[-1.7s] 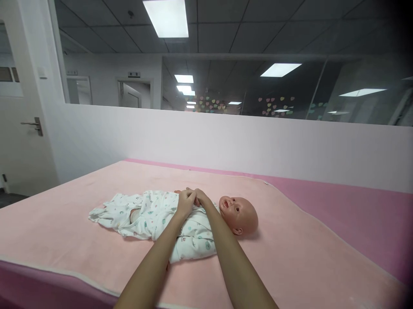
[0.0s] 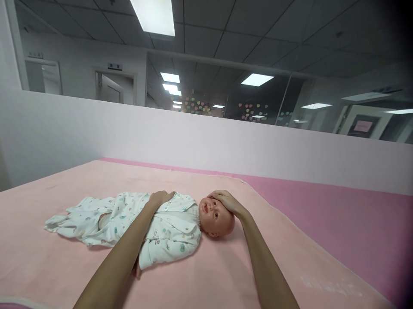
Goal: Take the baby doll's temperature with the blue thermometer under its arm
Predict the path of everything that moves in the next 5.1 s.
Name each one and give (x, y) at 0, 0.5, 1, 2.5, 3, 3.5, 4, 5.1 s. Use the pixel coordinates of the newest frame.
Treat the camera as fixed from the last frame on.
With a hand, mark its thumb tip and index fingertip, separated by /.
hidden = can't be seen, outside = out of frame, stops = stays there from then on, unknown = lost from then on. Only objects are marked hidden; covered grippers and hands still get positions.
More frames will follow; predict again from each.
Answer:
right hand: (214, 196)/(209, 201) (219, 201)/(209, 195) (218, 199)/(213, 189) (216, 201)/(211, 196) (217, 201)/(211, 197) (217, 201)/(214, 190) (215, 202)/(210, 201) (219, 195)/(214, 192)

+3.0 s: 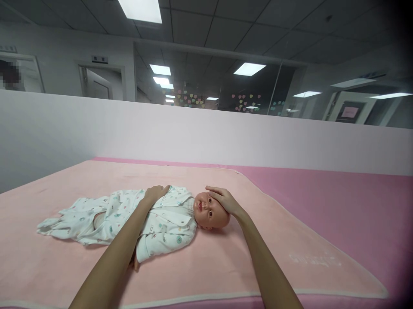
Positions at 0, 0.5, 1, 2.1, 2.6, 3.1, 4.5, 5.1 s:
blue-capped glass thermometer: hidden hidden hidden hidden hidden hidden (187, 195) (181, 207)
left hand: (170, 186)/(164, 195) (170, 186)/(164, 195) (169, 186)/(164, 185) (169, 190)/(170, 198) (168, 193)/(172, 195) (169, 193)/(173, 194) (170, 190)/(173, 189) (177, 211)/(175, 207)
right hand: (210, 192)/(205, 188) (211, 191)/(208, 181) (209, 192)/(204, 192) (212, 186)/(207, 184) (177, 197)/(176, 195) (166, 193)/(165, 187) (205, 192)/(204, 204) (192, 203)/(190, 213)

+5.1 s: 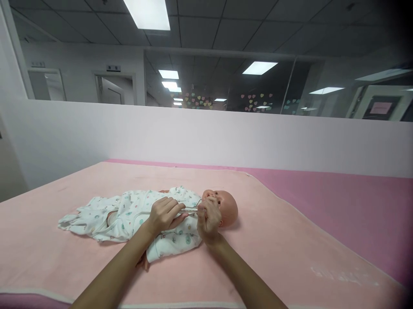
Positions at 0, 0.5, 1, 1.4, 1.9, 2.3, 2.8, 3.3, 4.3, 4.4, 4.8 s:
blue-capped glass thermometer: (190, 209) (189, 208) (190, 211) (244, 249) (235, 243) (229, 238) stops
left hand: (186, 213)/(184, 209) (182, 208)/(172, 208) (183, 212)/(176, 209) (187, 210)/(188, 205) (192, 215)/(194, 209) (187, 203)/(189, 210) (190, 206)/(193, 208) (188, 205)/(195, 203) (193, 203)/(196, 200) (191, 202)/(196, 200) (191, 208)/(196, 204)
right hand: (201, 206)/(199, 215) (207, 207)/(204, 216) (207, 208)/(202, 214) (257, 260)/(252, 262) (212, 216)/(212, 223) (194, 209)/(187, 206) (194, 216)/(185, 205) (194, 212)/(186, 200) (193, 205)/(192, 204) (194, 205)/(193, 204) (195, 206)/(194, 208)

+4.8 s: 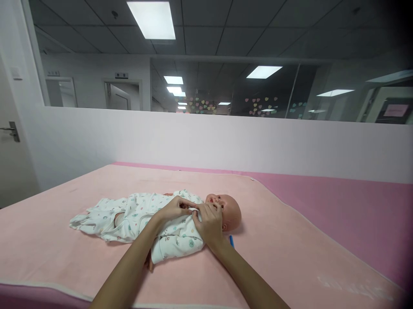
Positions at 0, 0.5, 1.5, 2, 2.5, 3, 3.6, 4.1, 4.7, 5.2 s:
right hand: (198, 210)/(197, 212) (197, 210)/(192, 206) (198, 212)/(189, 203) (199, 211)/(192, 209) (198, 211)/(189, 207) (198, 212)/(189, 206) (198, 211)/(192, 203) (197, 211)/(192, 203) (200, 213)/(191, 203) (200, 210)/(195, 206)

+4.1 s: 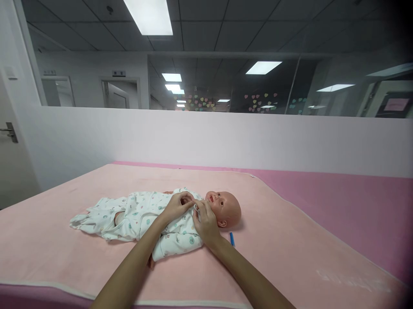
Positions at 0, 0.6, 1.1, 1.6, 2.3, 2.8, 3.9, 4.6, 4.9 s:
left hand: (196, 201)/(195, 202) (196, 208)/(196, 205) (197, 209)/(196, 205) (194, 203)/(195, 202) (182, 209)/(184, 208) (179, 208)/(182, 206) (177, 207)/(180, 208) (177, 202)/(178, 206) (179, 207)/(182, 208)
right hand: (197, 209)/(192, 201) (200, 210)/(191, 201) (200, 207)/(195, 204) (197, 210)/(191, 207) (187, 207)/(184, 208) (184, 210)/(181, 207) (183, 209)/(181, 209) (182, 207)/(178, 207) (184, 206)/(179, 207)

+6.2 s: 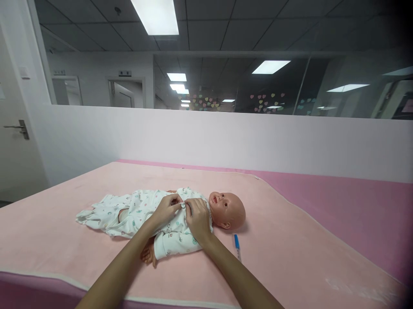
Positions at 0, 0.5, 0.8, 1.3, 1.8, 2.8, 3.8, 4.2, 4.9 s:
left hand: (181, 205)/(182, 207) (179, 204)/(182, 205) (177, 201)/(180, 201) (171, 206)/(169, 211) (172, 207)/(171, 210) (172, 206)/(173, 208) (171, 203)/(172, 205) (170, 201)/(170, 203) (169, 207)/(173, 202)
right hand: (189, 205)/(184, 206) (185, 208)/(182, 204) (185, 206)/(183, 204) (186, 206)/(183, 205) (175, 207)/(171, 204) (174, 210)/(167, 207) (170, 208)/(168, 209) (173, 205)/(170, 206) (172, 205)/(171, 206)

